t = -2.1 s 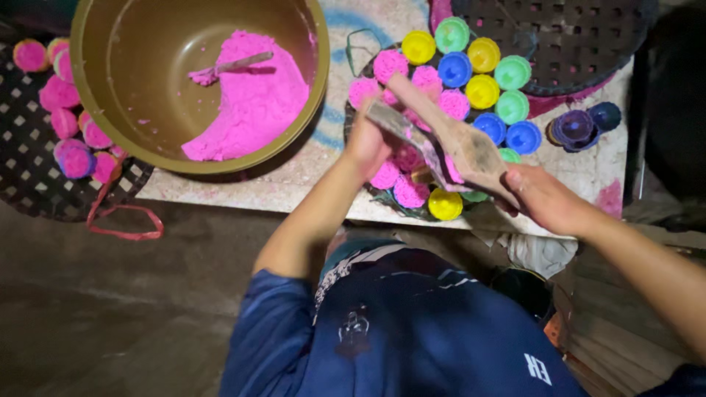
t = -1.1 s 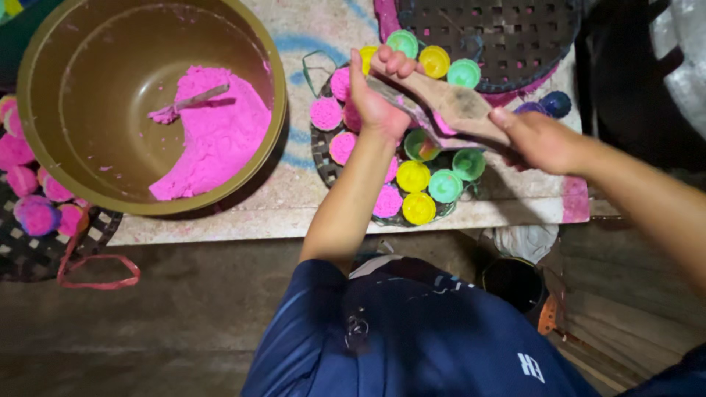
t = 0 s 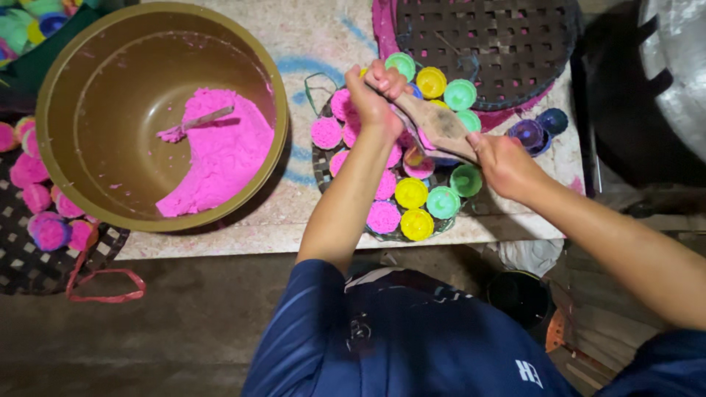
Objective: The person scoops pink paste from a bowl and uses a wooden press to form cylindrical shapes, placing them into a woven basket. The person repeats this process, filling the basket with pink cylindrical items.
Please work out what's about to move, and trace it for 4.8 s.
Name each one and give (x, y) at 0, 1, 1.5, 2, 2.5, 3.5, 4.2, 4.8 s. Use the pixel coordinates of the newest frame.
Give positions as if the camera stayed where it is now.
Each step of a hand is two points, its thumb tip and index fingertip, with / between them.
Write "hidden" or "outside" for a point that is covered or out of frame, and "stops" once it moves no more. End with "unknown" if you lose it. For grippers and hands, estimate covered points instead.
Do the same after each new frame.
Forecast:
wooden press with white plunger and brass nozzle: (436, 128) (484, 91) (328, 301) (59, 278) (101, 152) (110, 137) (81, 143) (13, 135)
narrow spatula: (199, 121) (199, 121) (199, 121) (199, 121) (199, 121) (247, 89) (190, 97) (186, 142)
left hand: (359, 65)/(378, 81) (400, 168)/(404, 116) (381, 304)/(394, 286) (10, 323)/(44, 272) (117, 192)/(106, 164) (124, 188)/(109, 162) (112, 195)/(108, 170) (40, 132)/outside
right hand: (477, 135)/(482, 160) (520, 120)/(503, 143) (381, 303)/(370, 230) (199, 295)/(234, 250) (102, 62)/(63, 28) (224, 117)/(217, 113) (186, 122)/(166, 96) (180, 146)/(182, 138)

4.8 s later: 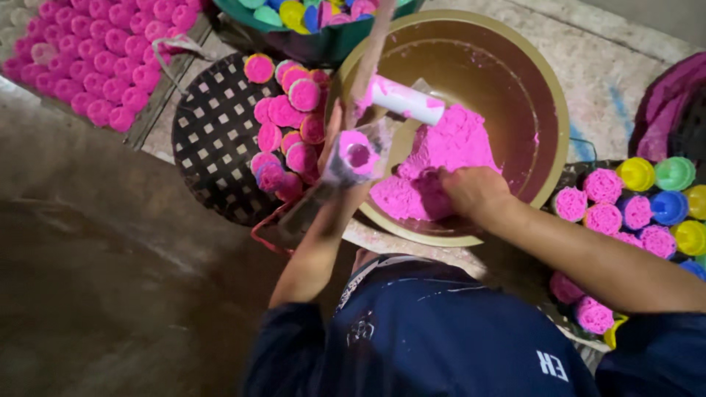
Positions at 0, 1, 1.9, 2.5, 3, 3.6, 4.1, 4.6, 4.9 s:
wooden press with white plunger and brass nozzle: (360, 135) (349, 112) (422, 144) (415, 136) (401, 128) (384, 104) (399, 92) (370, 47) (527, 163)
narrow spatula: (432, 174) (419, 171) (472, 177) (472, 140) (451, 161) (444, 109) (456, 105) (430, 169) (407, 187)
left hand: (376, 139)/(364, 115) (371, 126)/(340, 90) (426, 167)/(433, 121) (411, 149)/(406, 96) (406, 161)/(419, 120) (400, 117)/(383, 76) (424, 101)/(381, 35) (397, 79)/(368, 45) (478, 213)/(492, 218)
right hand: (458, 188)/(455, 179) (459, 187)/(455, 176) (584, 221)/(539, 174) (595, 187)/(549, 140) (552, 198)/(517, 155) (513, 167)/(510, 125) (482, 163)/(478, 135) (467, 200)/(457, 174) (622, 162)/(591, 108)

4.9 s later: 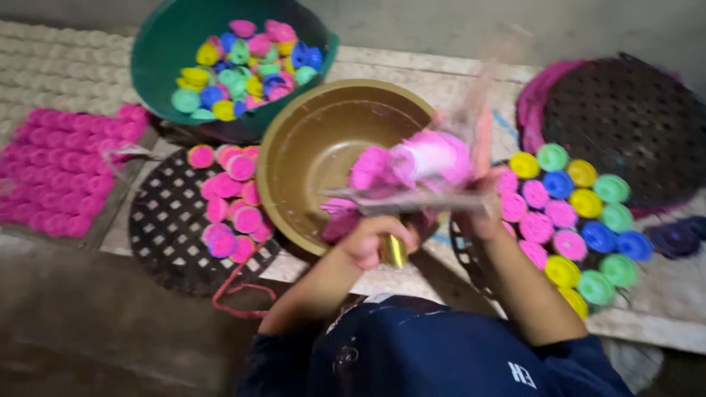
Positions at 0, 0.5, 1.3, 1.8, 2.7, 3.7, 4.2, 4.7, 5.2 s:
wooden press with white plunger and brass nozzle: (425, 179) (584, 288) (692, 283) (668, 262) outside (670, 300) (637, 278) (626, 277) (627, 274)
left hand: (403, 229)/(416, 231) (565, 298)/(569, 263) (610, 189)/(638, 203) (590, 173)/(606, 195) (584, 313)/(603, 292) (574, 207)/(632, 200) (534, 213)/(553, 228) (530, 210)/(547, 226) (540, 205)/(556, 221)
right hand: (479, 161)/(458, 127) (633, 330)/(666, 311) outside/(691, 323) (705, 285)/(695, 322) outside/(700, 295) outside/(668, 348) (680, 288)/(692, 333) (671, 295)/(667, 323) (676, 291)/(669, 312)

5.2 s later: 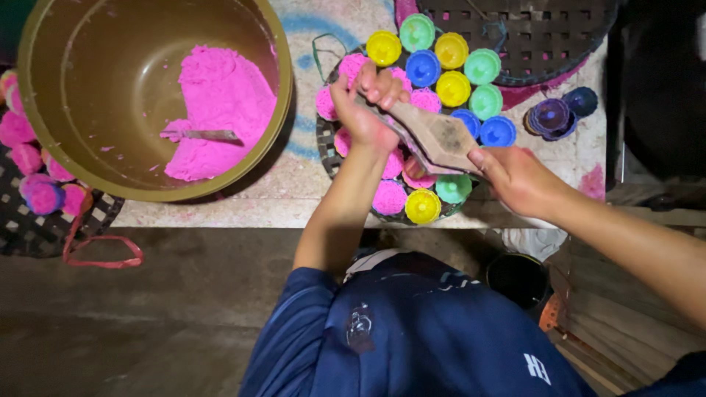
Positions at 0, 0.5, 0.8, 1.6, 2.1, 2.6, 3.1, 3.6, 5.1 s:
wooden press with white plunger and brass nozzle: (438, 141) (447, 137) (454, 132) (398, 225) (233, 335) outside outside outside (31, 90)
narrow spatula: (201, 135) (201, 135) (201, 135) (201, 135) (201, 135) (201, 135) (114, 105) (111, 86) (30, 91)
left hand: (346, 72)/(365, 91) (357, 71)/(371, 88) (356, 74)/(394, 84) (425, 237)/(418, 227) (219, 320)/(228, 299) outside outside outside (43, 105)/(35, 68)
right hand: (479, 152)/(481, 172) (486, 145)/(497, 169) (497, 147)/(507, 169) (456, 246)/(461, 201) (257, 341)/(298, 281) (13, 109)/(0, 94) (83, 118)/(90, 104) (80, 81)/(83, 73) outside

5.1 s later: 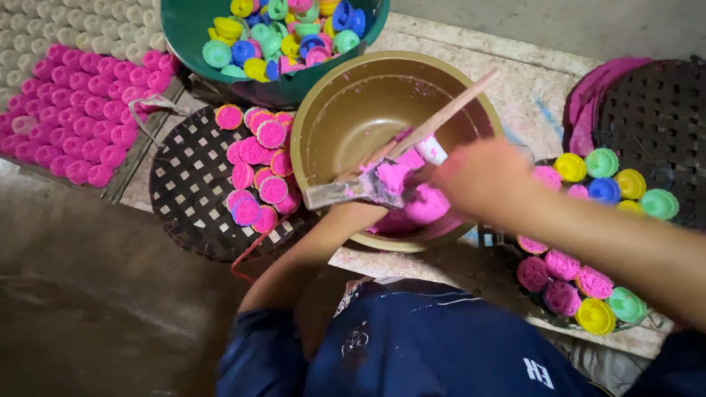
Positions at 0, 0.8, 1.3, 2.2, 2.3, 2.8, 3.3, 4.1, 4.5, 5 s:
wooden press with white plunger and brass nozzle: (392, 171) (388, 192) (376, 170) (351, 132) (348, 134) (341, 124) (495, 223) outside outside outside
narrow spatula: (417, 176) (410, 177) (406, 178) (385, 170) (382, 181) (425, 186) (386, 187) stops
round woven tray of colorful molds: (585, 240) (585, 240) (585, 240) (585, 240) (585, 240) (585, 240) (585, 240) (585, 240) (585, 240) (582, 258)
left hand: (400, 183)/(397, 157) (396, 199)/(396, 165) (388, 182)/(373, 144) (357, 146)/(324, 104) (348, 141)/(314, 93) (358, 143)/(335, 102) (461, 267)/(477, 246) outside/(705, 342) (548, 311)/(504, 279) (545, 324)/(513, 290)
right hand: (446, 197)/(434, 187) (427, 215)/(425, 204) (433, 199)/(432, 188) (414, 193)/(405, 168) (416, 203)/(403, 179) (464, 198)/(442, 185) (617, 189)/(595, 125) outside outside outside

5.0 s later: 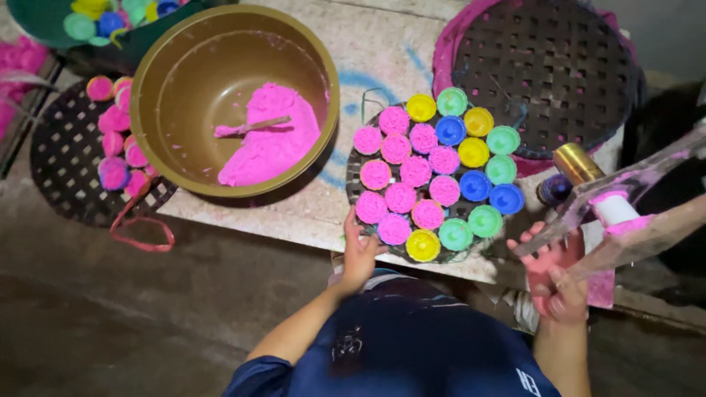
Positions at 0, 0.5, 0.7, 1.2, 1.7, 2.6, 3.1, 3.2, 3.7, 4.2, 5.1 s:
wooden press with white plunger and brass nozzle: (612, 212) (600, 228) (590, 227) (601, 239) (589, 251) (572, 241) (554, 232) (542, 227) (542, 239) (568, 231) (495, 181)
round woven tray of colorful molds: (432, 176) (430, 188) (434, 192) (429, 193) (436, 197) (435, 198) (430, 191) (424, 189) (416, 176) (414, 171) (414, 171)
left hand: (377, 235)/(353, 208) (347, 175)/(351, 157) (352, 165)/(358, 155) (339, 155)/(362, 152) (342, 160)/(372, 163) (335, 172)/(362, 171) (333, 171)/(359, 166) (328, 167)/(352, 162) (311, 167)/(319, 161) (292, 189)/(292, 180) (243, 189)/(228, 189)
right hand: (554, 272)/(571, 224) (543, 281)/(558, 231) (534, 282)/(550, 235) (534, 266)/(559, 240) (534, 268)/(550, 248) (523, 260)/(537, 243) (502, 255)/(514, 238) (494, 252)/(505, 238) (486, 257)/(511, 235) (506, 246)/(540, 229) (456, 236)/(465, 194)

